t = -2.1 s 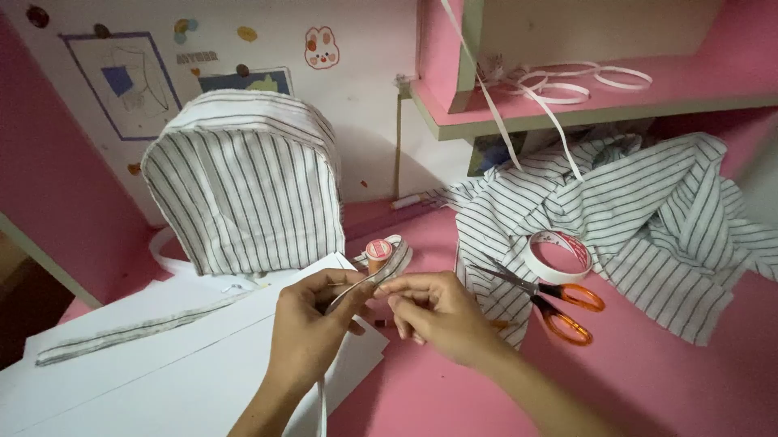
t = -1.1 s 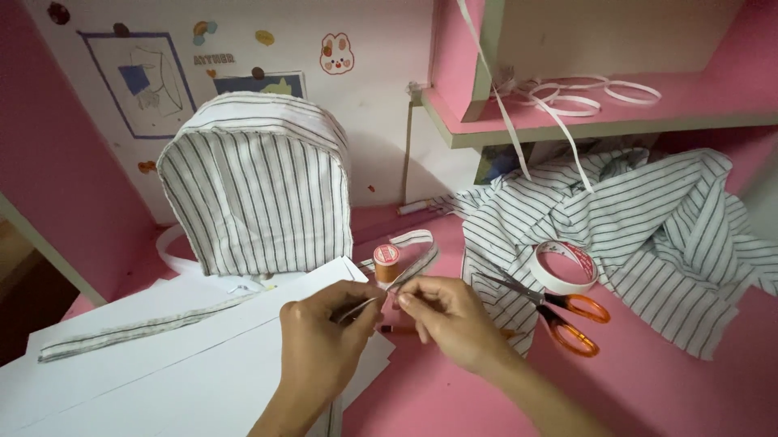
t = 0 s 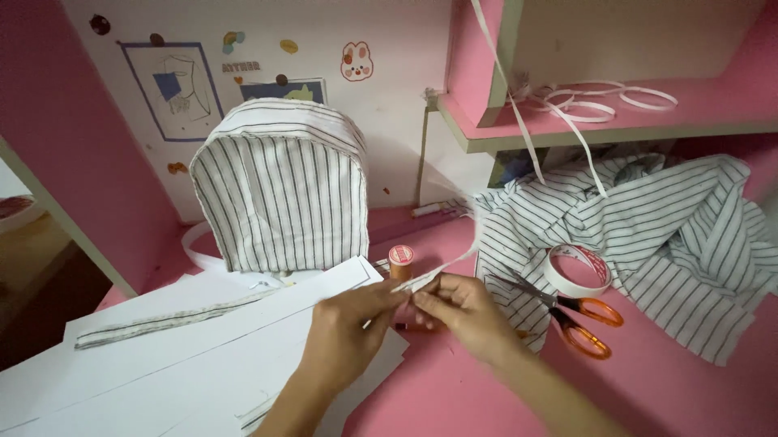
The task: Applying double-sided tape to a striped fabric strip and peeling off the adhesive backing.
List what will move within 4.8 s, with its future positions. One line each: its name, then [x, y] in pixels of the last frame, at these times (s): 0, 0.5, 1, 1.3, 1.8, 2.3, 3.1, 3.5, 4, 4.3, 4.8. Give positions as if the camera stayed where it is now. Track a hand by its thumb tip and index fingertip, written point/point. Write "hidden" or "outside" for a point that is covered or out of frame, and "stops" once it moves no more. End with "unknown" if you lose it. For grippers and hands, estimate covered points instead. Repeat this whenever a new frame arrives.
striped fabric strip: [411, 288] [394, 295] [405, 312] [403, 307] [377, 291] [303, 256] [370, 287] [302, 257] [270, 258] [330, 268] [396, 300]
sewing needle with thread: hidden hidden hidden [420, 277] [474, 248] [518, 233] [426, 266] [542, 248] [500, 261] [472, 270] [417, 288]
left hand: [393, 305]/[404, 294] [403, 305]/[410, 303] [393, 311]/[396, 323] [409, 283]/[388, 324] [386, 297]/[384, 314] [306, 252]/[303, 252] [384, 282]/[386, 289] [308, 253]/[304, 251] [271, 248]/[271, 244] [346, 270]/[327, 252] [401, 286]/[412, 315]
right hand: [415, 303]/[409, 303] [421, 293]/[419, 286] [432, 307]/[433, 308] [426, 285]/[421, 279] [480, 245]/[476, 248] [541, 238]/[536, 231] [433, 277]/[430, 270] [545, 235]/[560, 245] [561, 240]/[571, 252] [486, 234]/[519, 230] [409, 297]/[404, 290]

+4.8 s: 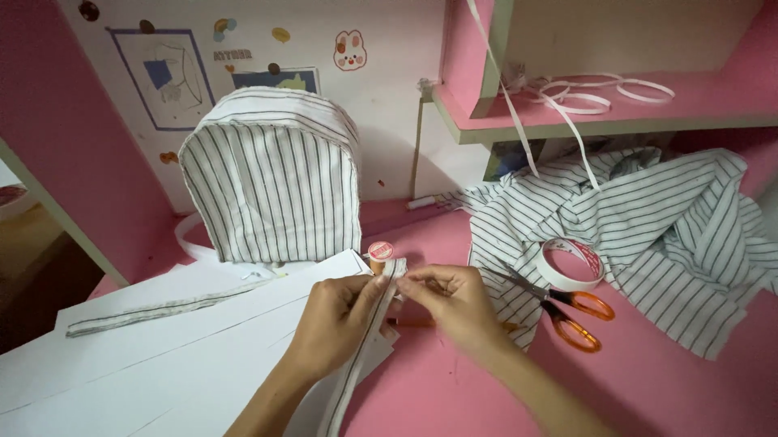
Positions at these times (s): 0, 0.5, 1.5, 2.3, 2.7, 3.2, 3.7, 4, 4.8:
striped fabric strip: [384, 291] [379, 282] [347, 274] [346, 294] [367, 312] [383, 291] [369, 242] [415, 212] [396, 289]
orange-handled scissors: [550, 301] [550, 301] [550, 301] [565, 311] [492, 275] [414, 312] [479, 244] [484, 249] [422, 287]
sewing needle with thread: [402, 279] [417, 280] [440, 359] [438, 350] [438, 350] [438, 350] [438, 350] [438, 350] hidden
left hand: [388, 278]/[400, 306] [389, 281]/[392, 303] [353, 279]/[359, 282] [362, 293]/[365, 287] [384, 325]/[392, 322] [375, 310]/[381, 297] [315, 266]/[325, 228] [320, 251]/[358, 217] [358, 266]/[388, 302]
right hand: [398, 289]/[393, 282] [408, 286]/[400, 276] [426, 286]/[440, 297] [586, 331]/[573, 299] [506, 289]/[500, 244] [423, 332]/[412, 299] [459, 267]/[472, 237] [454, 267]/[467, 238] [409, 316]/[413, 284]

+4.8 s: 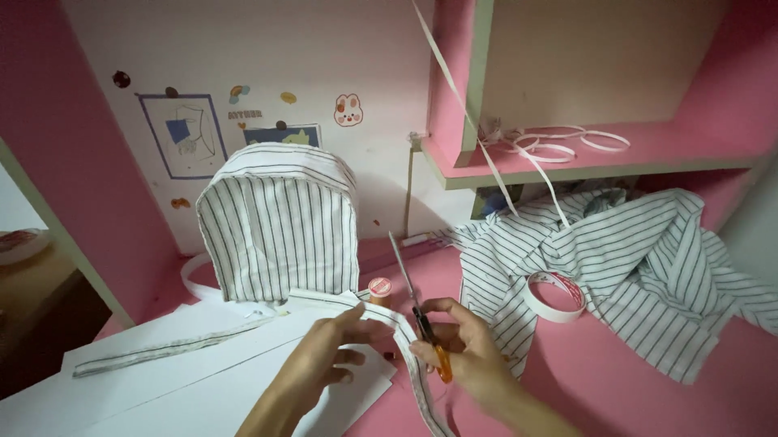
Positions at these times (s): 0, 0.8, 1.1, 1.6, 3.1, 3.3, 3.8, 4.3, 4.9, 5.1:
striped fabric strip: [396, 323] [358, 305] [357, 304] [357, 306] [351, 302] [349, 302] [375, 307] [376, 316] stops
orange-handled scissors: [421, 318] [407, 353] [404, 353] [401, 354] [402, 348] [406, 345] [414, 344] stops
left hand: [361, 301]/[389, 335] [350, 295]/[346, 301] [350, 293]/[342, 302] [349, 294]/[338, 307] [334, 289]/[349, 299] [339, 286]/[353, 299] [373, 304]/[375, 312] [367, 304]/[359, 307] [360, 300]/[364, 305] [360, 300]/[362, 306]
right hand: [408, 348]/[412, 318] [415, 376]/[415, 327] [399, 379]/[398, 332] [391, 379]/[385, 339] [394, 376]/[388, 336] [399, 370]/[391, 335] [403, 366]/[390, 332] [403, 368]/[397, 330] [406, 372]/[400, 368] [401, 372]/[387, 348]

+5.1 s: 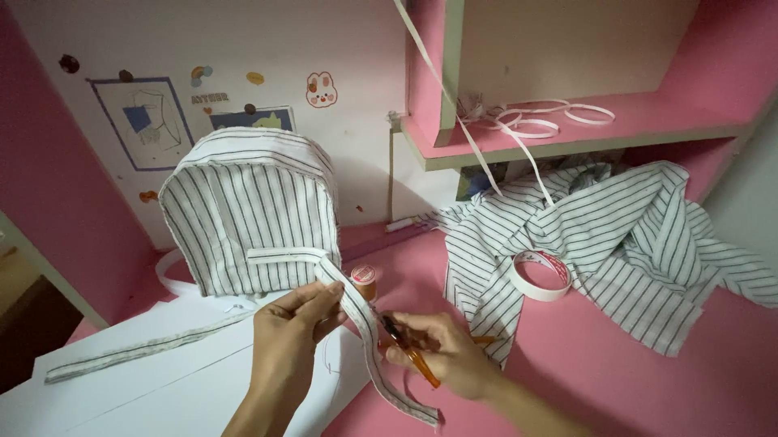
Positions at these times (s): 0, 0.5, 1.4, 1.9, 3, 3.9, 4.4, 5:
striped fabric strip: [353, 301] [355, 306] [354, 305] [353, 312] [359, 316] [372, 322] [421, 315] [396, 336]
orange-handled scissors: [394, 331] [393, 333] [394, 333] [389, 336] [388, 335] [421, 281] [440, 271] [464, 264]
left hand: [339, 287]/[342, 292] [339, 288]/[342, 292] [320, 280]/[318, 277] [325, 284]/[326, 284] [332, 286]/[331, 284] [357, 300]/[355, 298] [379, 317]/[383, 317] [381, 322]/[392, 337]
right hand: [384, 357]/[370, 334] [381, 359]/[371, 324] [391, 353]/[373, 336] [377, 356]/[367, 341] [370, 355]/[357, 330] [402, 310]/[414, 272] [421, 296]/[427, 267] [446, 282]/[463, 253]

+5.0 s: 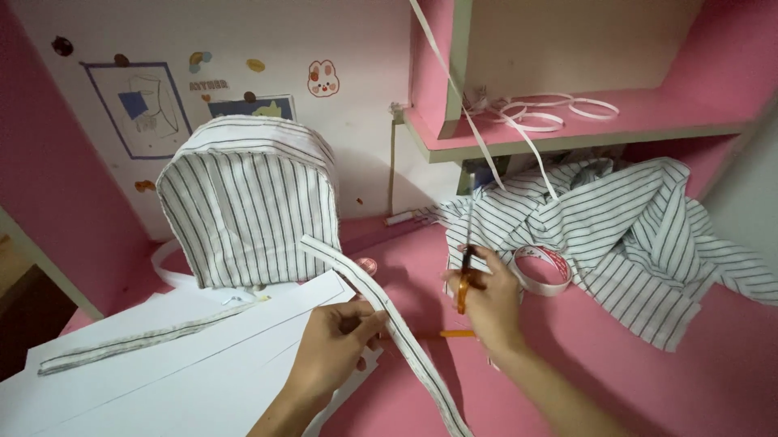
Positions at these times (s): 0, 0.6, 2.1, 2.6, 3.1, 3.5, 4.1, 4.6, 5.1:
striped fabric strip: [399, 330] [400, 329] [385, 332] [380, 335] [414, 366] [397, 351] [393, 343] [383, 336] [381, 338]
orange-handled scissors: [467, 259] [421, 293] [409, 309] [410, 310] [412, 294] [435, 275] [439, 272] [398, 329] [396, 333]
left hand: [384, 316]/[394, 331] [393, 331]/[404, 338] [374, 298]/[382, 308] [327, 273]/[329, 295] [400, 336]/[401, 309] [393, 315]/[390, 312] [365, 291]/[362, 308] [343, 279]/[337, 289] [345, 279]/[344, 294]
right hand: [449, 277]/[465, 247] [397, 324]/[402, 290] [396, 344]/[391, 312] [396, 346]/[395, 318] [379, 328]/[393, 290] [405, 302]/[408, 278] [425, 290]/[431, 259] [389, 353]/[373, 327] [382, 357]/[368, 333]

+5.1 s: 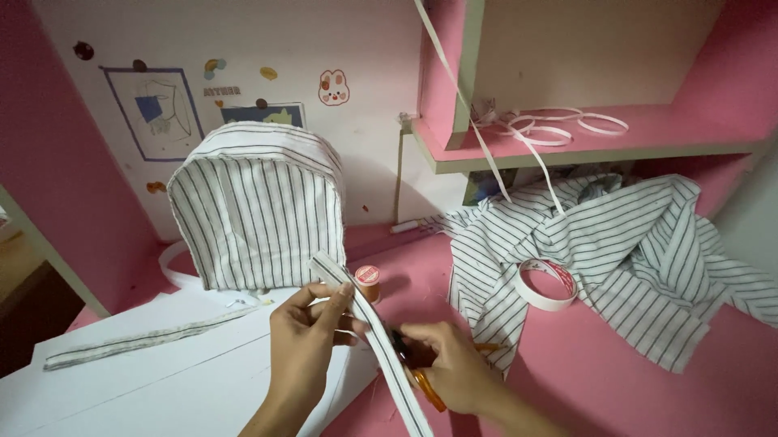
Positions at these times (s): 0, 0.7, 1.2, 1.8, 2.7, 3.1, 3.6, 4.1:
striped fabric strip: [382, 347] [382, 355] [385, 355] [389, 355] stops
left hand: [347, 286]/[346, 302] [339, 277]/[339, 303] [352, 286]/[362, 300] [358, 290]/[368, 300] [359, 290]/[364, 304] [361, 293]/[365, 301] [359, 292]/[367, 306] [366, 295]/[371, 303]
right hand: [382, 367]/[369, 342] [392, 367]/[372, 352] [397, 368]/[391, 372] [373, 364]/[360, 323] [373, 363]/[356, 327] [379, 363]/[371, 345] [376, 364]/[359, 338] [385, 358]/[378, 358]

